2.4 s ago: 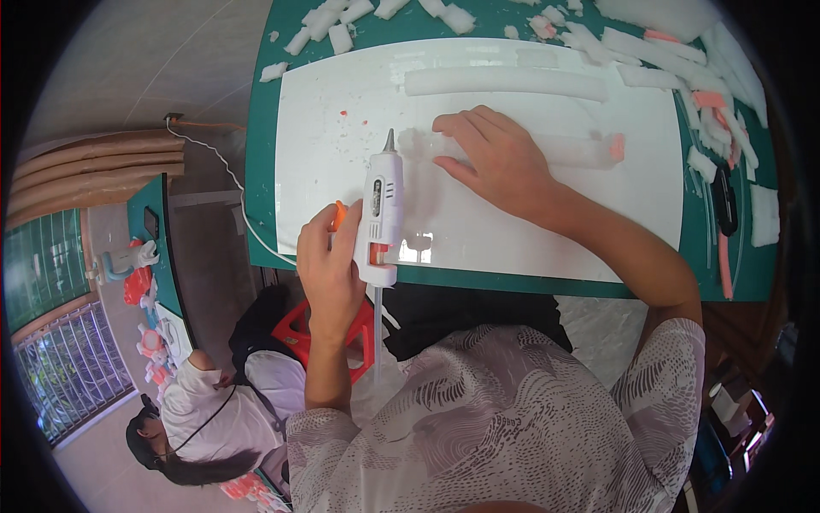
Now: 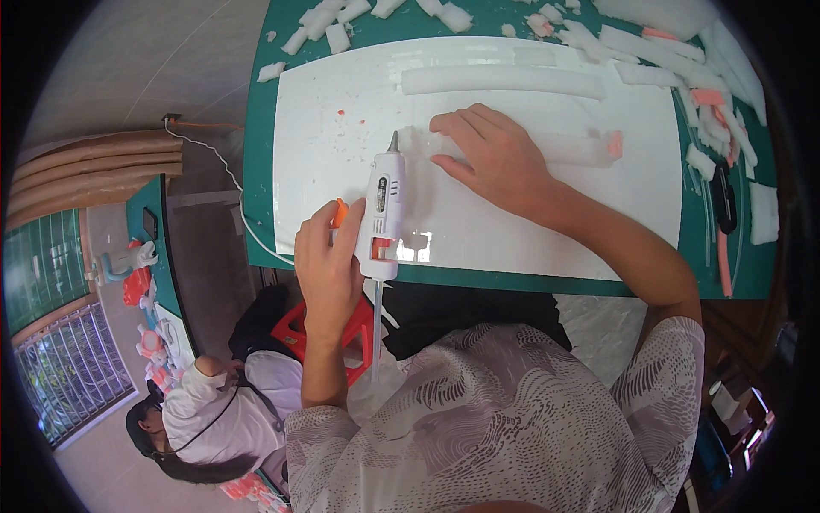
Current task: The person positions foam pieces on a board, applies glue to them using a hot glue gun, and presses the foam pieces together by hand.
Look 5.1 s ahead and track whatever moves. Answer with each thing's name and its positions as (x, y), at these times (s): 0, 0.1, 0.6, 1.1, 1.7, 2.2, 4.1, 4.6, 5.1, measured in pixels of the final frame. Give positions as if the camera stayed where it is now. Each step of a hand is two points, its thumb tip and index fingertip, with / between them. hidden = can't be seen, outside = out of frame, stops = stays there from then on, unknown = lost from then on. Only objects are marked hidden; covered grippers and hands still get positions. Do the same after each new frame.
white hot glue gun: (383, 209) (383, 209) (385, 209) (388, 211) (384, 211) (392, 206) (387, 205) (393, 212) (397, 223)
left hand: (344, 247)/(358, 200) (344, 248)/(359, 200) (343, 249)/(359, 200) (346, 250)/(362, 202) (355, 247)/(362, 203) (364, 243)/(365, 198) (378, 240)/(365, 195) (367, 247)/(367, 202) (351, 260)/(370, 210)

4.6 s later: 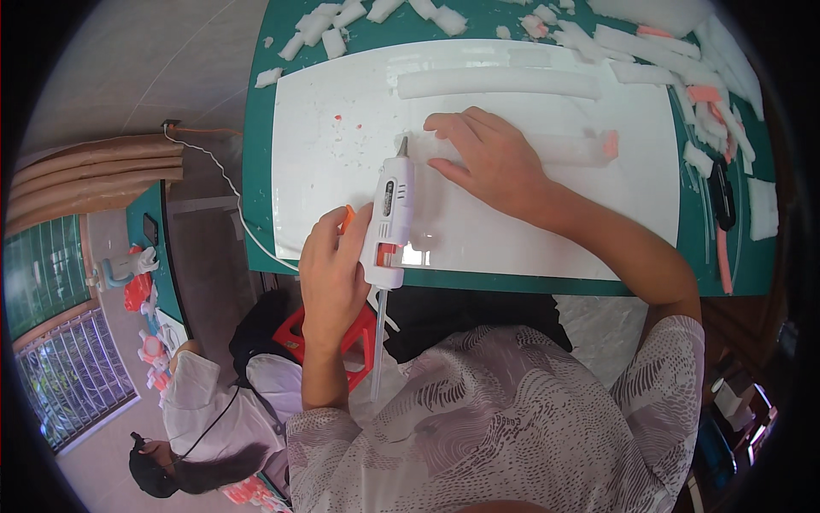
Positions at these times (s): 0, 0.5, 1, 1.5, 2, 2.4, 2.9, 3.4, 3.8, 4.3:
left hand: (365, 251)/(365, 206) (349, 264)/(367, 214) (357, 251)/(356, 211) (355, 247)/(356, 206) (363, 247)/(356, 209) (371, 253)/(356, 213) (378, 240)/(362, 200) (372, 248)/(359, 204) stops

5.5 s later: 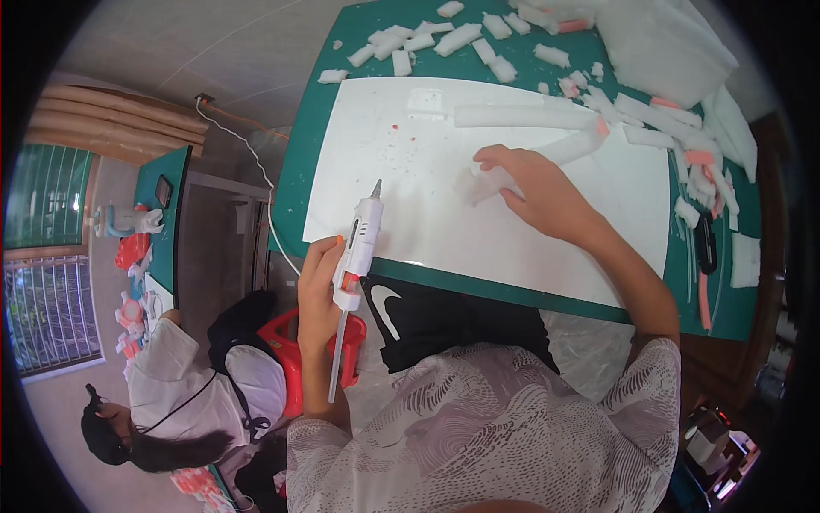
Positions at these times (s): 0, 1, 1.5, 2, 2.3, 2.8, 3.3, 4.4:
white hot glue gun: (361, 244) (348, 248) (368, 243) (418, 230) (436, 227) (434, 237) (435, 238) hidden
white foam strip with pink tip: (538, 159) (564, 201) (569, 203) (562, 196) (556, 198) stops
left hand: (357, 270)/(346, 240) (353, 270)/(345, 245) (363, 266)/(360, 236) (390, 256)/(398, 221) (385, 251)/(416, 212) (386, 257)/(416, 220) (387, 258)/(418, 221) unknown
right hand: (509, 188)/(485, 157) (563, 206)/(558, 192) (558, 233)/(555, 218) (516, 203)/(516, 182) (512, 205)/(510, 184) stops

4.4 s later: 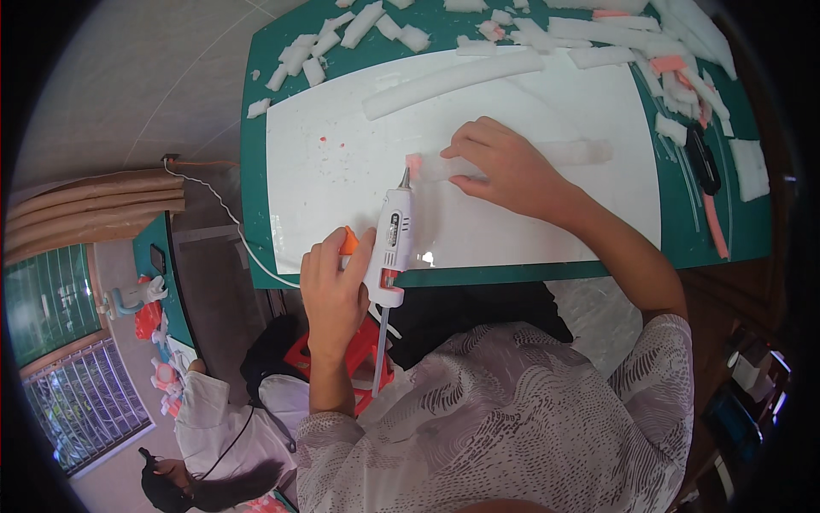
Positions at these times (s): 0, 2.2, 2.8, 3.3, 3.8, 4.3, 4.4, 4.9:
white hot glue gun: hidden (401, 238) (370, 226) (325, 193) (340, 179) (347, 178) stops

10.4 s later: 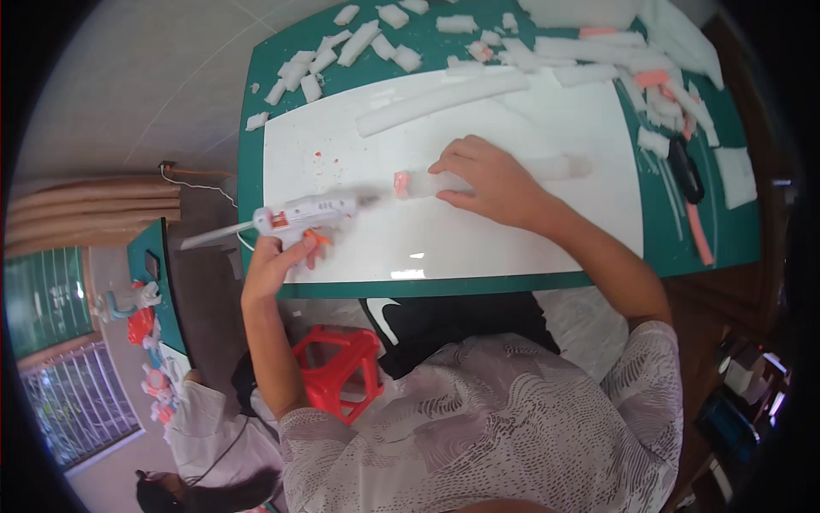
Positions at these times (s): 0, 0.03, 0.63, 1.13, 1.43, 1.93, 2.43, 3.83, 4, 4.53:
white hot glue gun: (307, 215) (303, 209) (319, 205) (319, 218) (317, 220) (322, 216) (322, 216) (330, 231) (328, 229) (322, 229)
long plain white foam strip: (442, 97) (442, 97) (442, 97) (444, 103) (448, 79) (516, 91) (568, 64) (565, 85) stops
left hand: (313, 239)/(319, 232) (309, 238)/(314, 229) (316, 230)/(306, 198) (309, 244)/(304, 209) (299, 245)/(292, 212) (300, 244)/(302, 202) (280, 246)/(287, 206) (323, 276)/(328, 257) (321, 278)/(325, 262) (318, 275)/(319, 260)
right hand: (447, 195)/(438, 174) (449, 197)/(439, 175) (441, 139)/(416, 117) (452, 105)/(428, 87) (451, 96)/(430, 73) (534, 106)/(508, 70) (579, 91)/(575, 63) (576, 101)/(575, 74) stops

